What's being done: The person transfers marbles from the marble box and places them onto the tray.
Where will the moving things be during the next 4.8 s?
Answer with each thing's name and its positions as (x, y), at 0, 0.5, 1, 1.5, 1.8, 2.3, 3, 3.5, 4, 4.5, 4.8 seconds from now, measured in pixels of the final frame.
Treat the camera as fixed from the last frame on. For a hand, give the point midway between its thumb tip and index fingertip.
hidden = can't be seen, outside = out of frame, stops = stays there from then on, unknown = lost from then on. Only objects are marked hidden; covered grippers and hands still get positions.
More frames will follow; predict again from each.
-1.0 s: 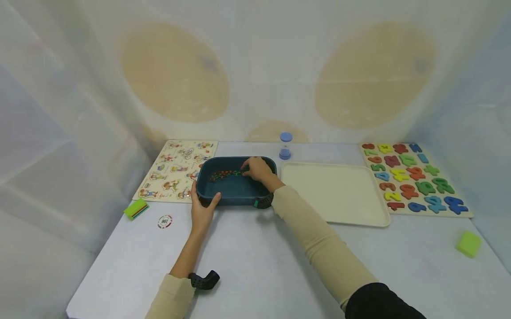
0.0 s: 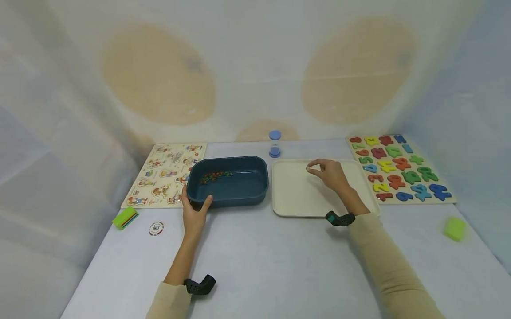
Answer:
orange glass marble: (307, 168) (320, 180) (358, 210) stops
green glass marble: hidden hidden hidden hidden (232, 174) (232, 174) (280, 163) (320, 182) (316, 189) (311, 196) (311, 196)
right hand: (308, 169) (319, 177) (264, 161) (238, 166) (233, 169) (233, 175) (280, 165) (320, 182) (267, 164) (229, 170) (231, 172)

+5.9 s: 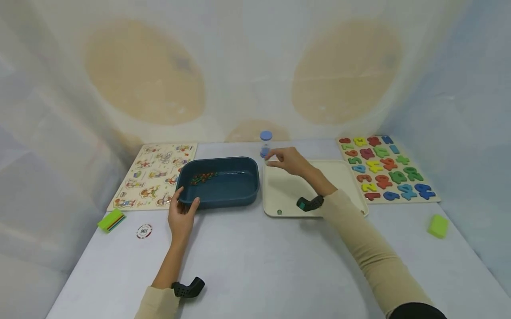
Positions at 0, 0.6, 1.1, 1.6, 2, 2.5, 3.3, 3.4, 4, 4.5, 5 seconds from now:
green glass marble: (266, 161) (304, 180) (284, 211) stops
green glass marble: hidden hidden hidden hidden (214, 175) (215, 174) (306, 180) (306, 181) (300, 190) (290, 205) (290, 205)
right hand: (267, 163) (304, 178) (237, 165) (214, 169) (216, 174) (218, 174) (306, 179) (306, 180) (238, 166) (217, 173) (218, 178)

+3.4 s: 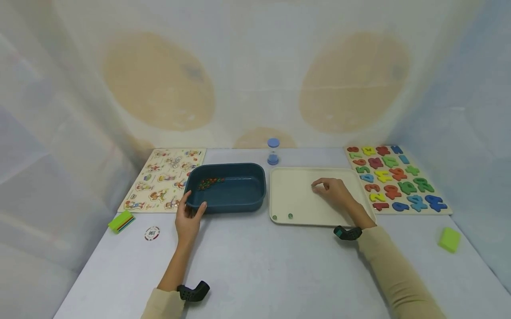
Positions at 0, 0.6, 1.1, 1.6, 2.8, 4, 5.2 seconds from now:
green glass marble: (313, 188) (307, 197) (296, 214) stops
orange glass marble: hidden hidden (221, 180) (225, 182) hidden (291, 207) (291, 207)
green glass marble: hidden hidden hidden hidden hidden (217, 179) (308, 186)
right hand: (313, 187) (245, 171) (224, 177) (226, 183) (293, 179) (219, 179) (308, 186)

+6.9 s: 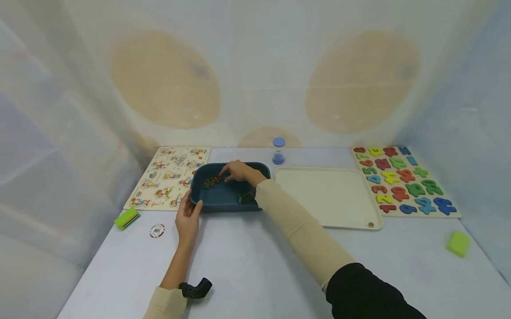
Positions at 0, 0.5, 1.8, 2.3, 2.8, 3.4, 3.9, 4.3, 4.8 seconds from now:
orange glass marble: (220, 178) (222, 181) (289, 210) stops
orange glass marble: hidden hidden hidden (222, 178) (222, 178) (229, 175) (301, 185) (304, 192) (304, 192)
right hand: (223, 179) (223, 182) (288, 173) (227, 170) (223, 177) (232, 176) (300, 185) (293, 178) (229, 174)

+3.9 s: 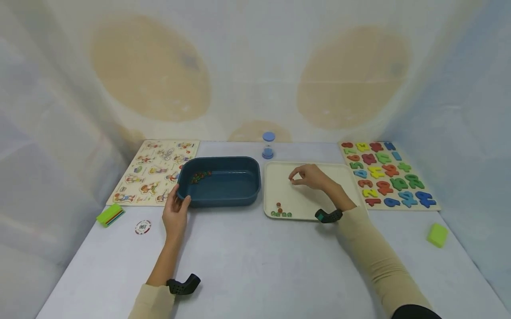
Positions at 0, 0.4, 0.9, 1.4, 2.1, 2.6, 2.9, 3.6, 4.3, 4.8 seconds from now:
orange glass marble: (291, 181) (284, 210) stops
orange glass marble: hidden hidden hidden (210, 174) (241, 168) (309, 189) (295, 210) stops
green glass marble: hidden hidden hidden hidden hidden hidden hidden hidden (201, 174) (215, 168)
right hand: (290, 180) (283, 173) (219, 169) (212, 173) (243, 169) (305, 185) (291, 173) (211, 168) (206, 173) (221, 170)

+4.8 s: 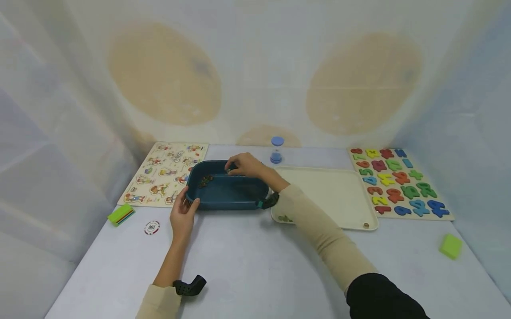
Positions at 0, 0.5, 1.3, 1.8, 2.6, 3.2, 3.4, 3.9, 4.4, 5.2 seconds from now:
green glass marble: (227, 171) (306, 189) (294, 204) (294, 204) (294, 204) (294, 204) (294, 204) (294, 204) (294, 204) hidden
orange glass marble: hidden hidden (213, 174) (220, 170) (261, 185) (299, 200) (299, 200) (299, 200) (299, 200) hidden
green glass marble: hidden hidden hidden hidden hidden (202, 187) (203, 186) (208, 184) (312, 190) (302, 193)
right hand: (230, 173) (304, 187) (216, 174) (222, 174) (285, 179) (206, 184) (203, 186) (212, 185) (309, 188) (212, 178)

